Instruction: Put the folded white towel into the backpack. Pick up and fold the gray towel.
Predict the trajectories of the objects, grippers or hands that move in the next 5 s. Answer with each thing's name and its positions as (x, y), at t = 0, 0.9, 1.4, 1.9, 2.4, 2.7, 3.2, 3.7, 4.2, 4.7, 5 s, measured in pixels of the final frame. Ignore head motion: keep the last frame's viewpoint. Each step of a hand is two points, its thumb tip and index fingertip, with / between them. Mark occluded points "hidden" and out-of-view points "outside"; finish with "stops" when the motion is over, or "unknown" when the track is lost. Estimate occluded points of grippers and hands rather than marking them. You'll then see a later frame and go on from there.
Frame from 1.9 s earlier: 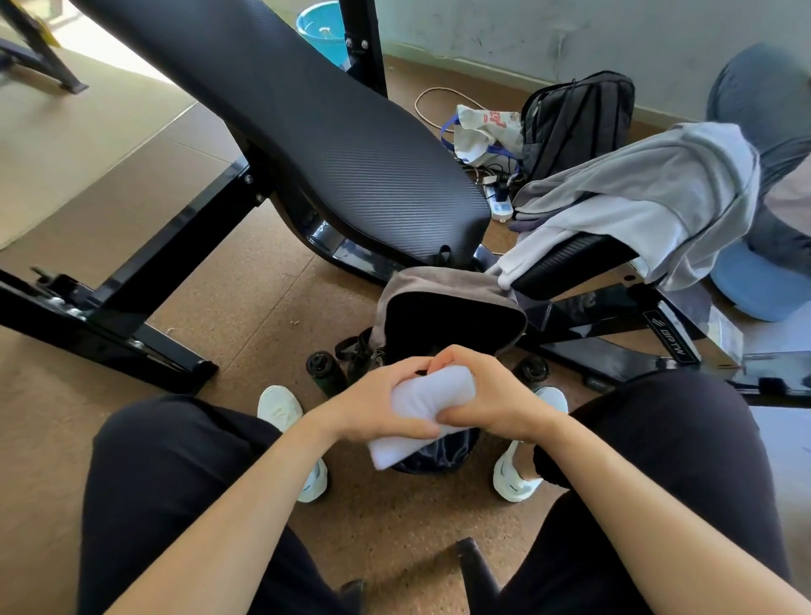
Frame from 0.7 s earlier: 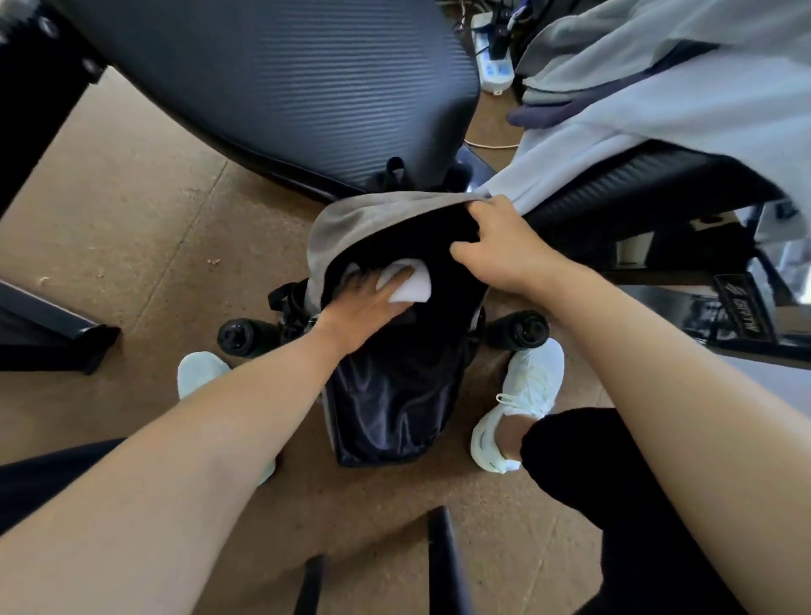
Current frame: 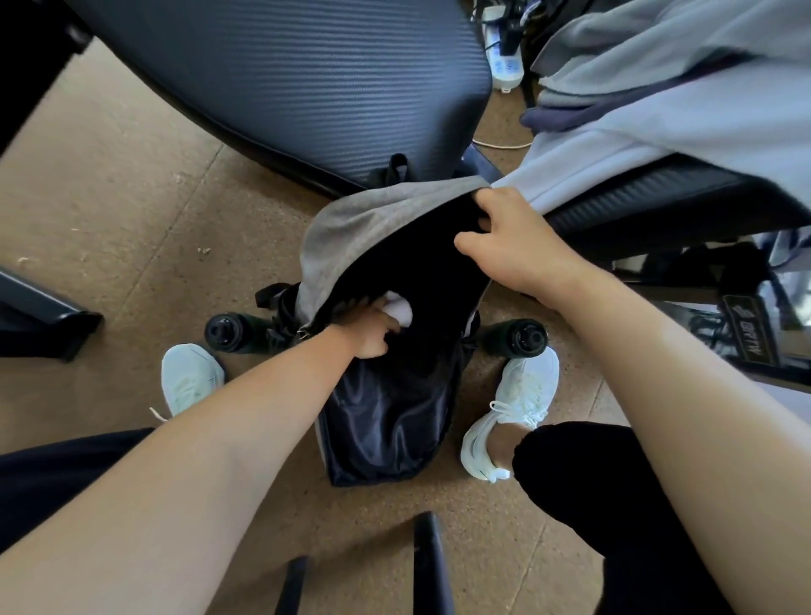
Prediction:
small white towel: (394, 311) (367, 312) stops
gray towel: (659, 41) (659, 41) outside outside outside outside (642, 81) outside outside outside outside
left hand: (384, 345)/(404, 332) (616, 194)/(645, 157) outside outside outside outside outside unknown
right hand: (455, 238)/(462, 233) outside outside outside outside outside outside (668, 579)/(609, 464) outside unknown

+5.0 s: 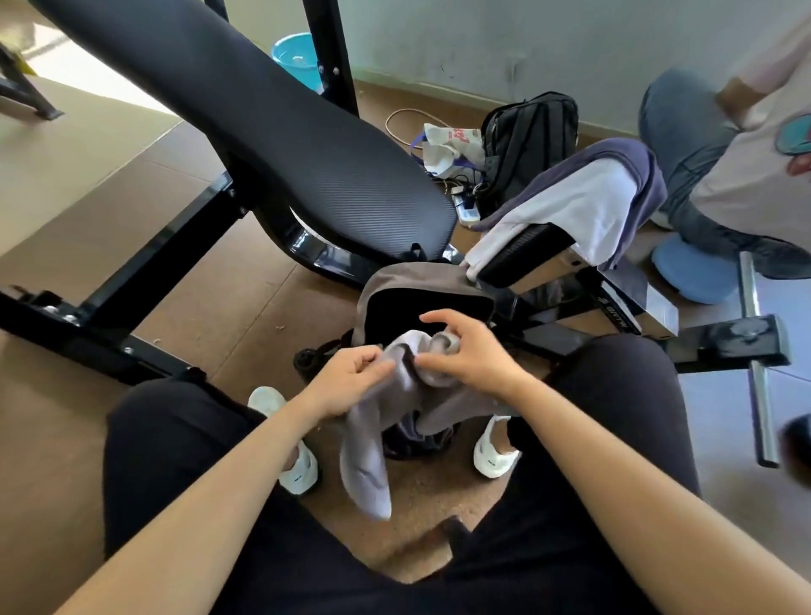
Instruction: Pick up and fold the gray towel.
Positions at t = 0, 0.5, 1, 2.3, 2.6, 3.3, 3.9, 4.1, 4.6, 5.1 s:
gray towel: (399, 399) (417, 383) (411, 358) (403, 382) (404, 389) (413, 388) (424, 385) (428, 387) (436, 372) (460, 353)
left hand: (393, 363)/(380, 382) (384, 398)/(361, 407) (331, 317)/(337, 325) (392, 336)/(406, 345) (389, 336)/(403, 348) (404, 351)/(417, 352) (410, 369)/(418, 356) (422, 368)/(423, 358) (424, 412)/(394, 416) (399, 421)/(383, 423)
right hand: (418, 360)/(422, 323) (447, 312)/(453, 323) (483, 328)/(498, 307) (406, 354)/(413, 352) (417, 348)/(424, 348) (415, 339)/(418, 333) (422, 334)/(422, 340) (422, 335)/(421, 340) (453, 305)/(452, 314) (500, 273)/(498, 283)

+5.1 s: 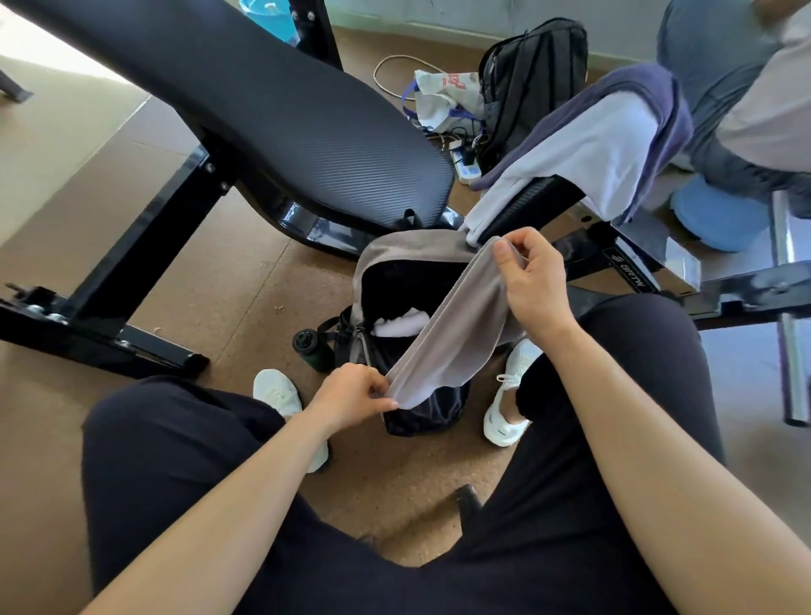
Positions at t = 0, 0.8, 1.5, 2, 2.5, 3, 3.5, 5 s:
gray towel: (459, 330) (402, 304) (426, 329) (402, 328) (393, 324) (394, 362) (404, 379) (359, 325)
left hand: (399, 404)/(382, 407) (290, 318)/(289, 318) (339, 353)/(326, 337) (299, 302)/(305, 312) (303, 310)/(294, 335) (388, 335)/(384, 350) (392, 340)/(405, 345) (306, 278)/(332, 274)
right hand: (499, 239)/(497, 251) (496, 257)/(491, 251) (516, 253)/(509, 254) (504, 262)/(501, 267) (487, 266)/(488, 275) (407, 325)/(409, 325) (390, 357)/(405, 337) (398, 361)/(385, 324)

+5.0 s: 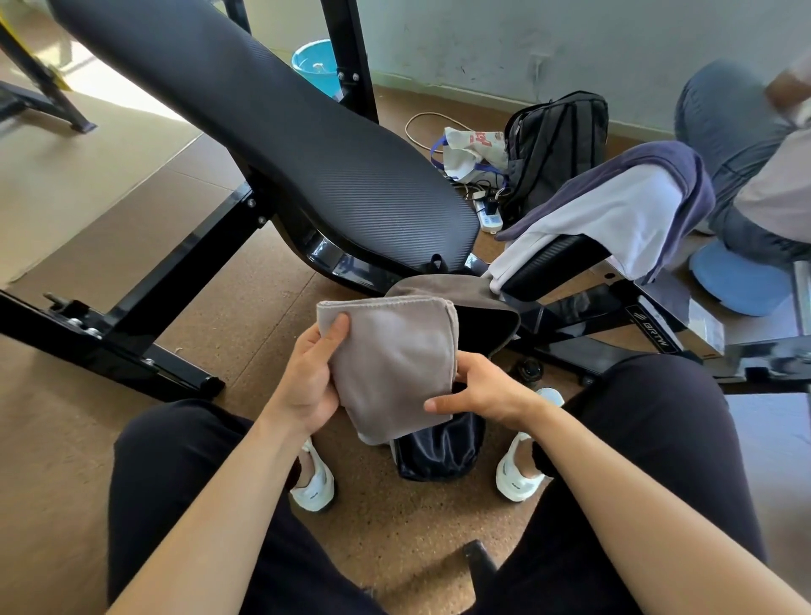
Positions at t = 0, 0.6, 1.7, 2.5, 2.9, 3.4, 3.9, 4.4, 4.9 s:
gray towel: (390, 365) (402, 378) (414, 362) (428, 357) (424, 351) (410, 354) (415, 394) (422, 383) (432, 408)
left hand: (346, 316)/(369, 314) (337, 315)/(379, 333) (387, 355)/(383, 330) (397, 374)/(394, 347) (369, 337)/(389, 340) (383, 365)/(380, 329) (385, 367)/(384, 377) (363, 363)/(387, 333) (420, 423)/(419, 394)
right hand: (425, 404)/(414, 366) (436, 355)/(423, 351) (448, 344)/(441, 333) (450, 354)/(456, 323) (445, 360)/(454, 307) (453, 353)/(444, 321) (453, 340)/(421, 354) (447, 401)/(429, 354) (464, 413)/(439, 381)

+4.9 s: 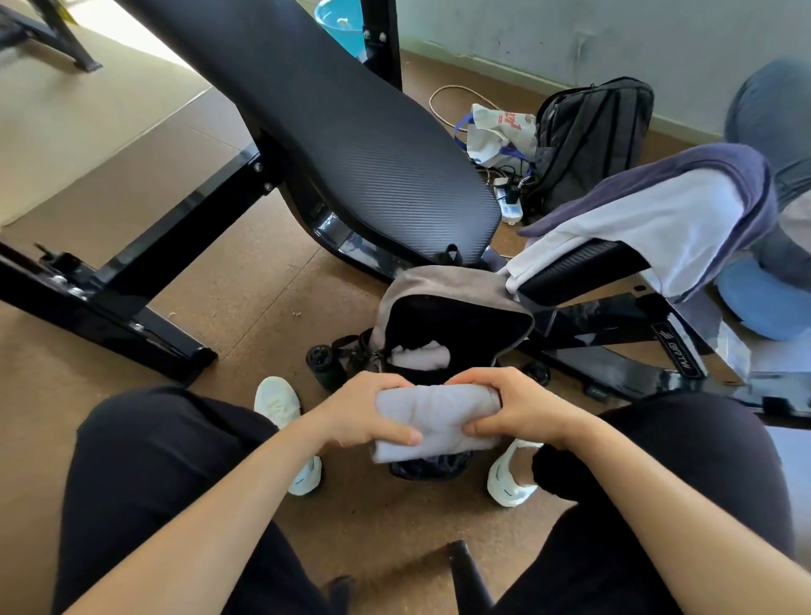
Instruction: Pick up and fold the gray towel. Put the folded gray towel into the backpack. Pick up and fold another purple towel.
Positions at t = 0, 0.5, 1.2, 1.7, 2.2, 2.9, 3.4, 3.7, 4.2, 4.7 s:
gray towel: (435, 420) (434, 353) (430, 346) (429, 349) (414, 351) stops
purple towel: (716, 158) (716, 158) (716, 158) (716, 158) (716, 158) (759, 177) (656, 142) (564, 215) (469, 415) (435, 485)
left hand: (421, 437)/(422, 402) (421, 360)/(423, 338) (433, 364)/(440, 336) (430, 349)/(430, 331) (519, 264)/(528, 266) (678, 157)/(680, 161) (580, 91)/(599, 97) (521, 155)/(544, 163) (445, 341)/(459, 329) (424, 458)/(420, 423)
right hand: (470, 430)/(446, 391) (473, 328)/(478, 288) (472, 293)/(477, 256) (471, 298)/(475, 263) (620, 230)/(621, 226) (683, 205)/(746, 210) (679, 207)/(728, 216) (658, 229)/(723, 222) (483, 370)/(488, 365) (469, 412)/(464, 409)

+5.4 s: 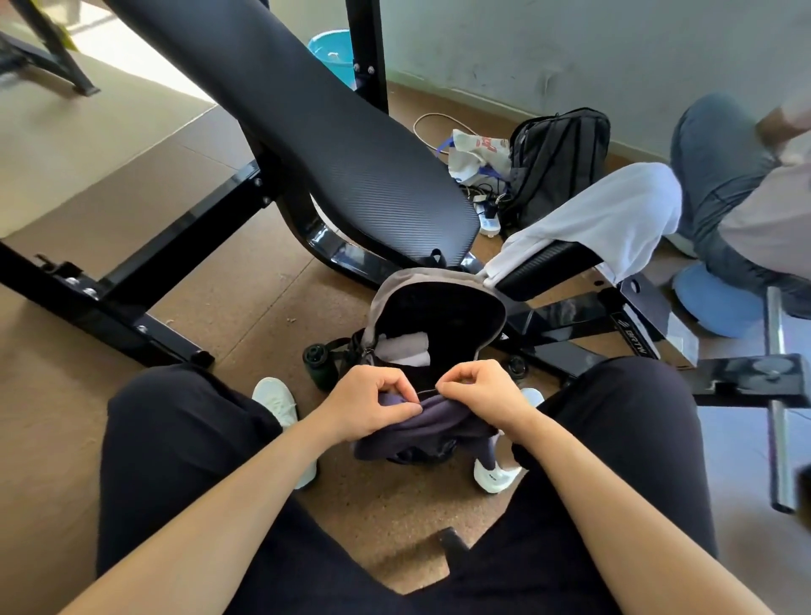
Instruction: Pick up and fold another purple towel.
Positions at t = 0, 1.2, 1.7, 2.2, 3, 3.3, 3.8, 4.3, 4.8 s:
purple towel: (428, 425) (441, 411) (441, 405) (408, 406) (420, 389) (425, 386) (419, 387) (417, 414) (417, 414)
left hand: (418, 407)/(416, 404) (423, 362)/(436, 369) (445, 397)/(443, 393) (414, 395)/(404, 388) (377, 427)/(368, 426) (380, 401)/(366, 399) (369, 345)/(371, 349) (400, 353)/(408, 362) (402, 361)/(386, 363)
right hand: (441, 385)/(438, 394) (453, 347)/(452, 359) (454, 311)/(465, 340) (472, 345)/(482, 322) (514, 312)/(516, 314) (518, 311)/(518, 310) (511, 312)/(508, 299) (421, 364)/(411, 348) (425, 357)/(415, 340)

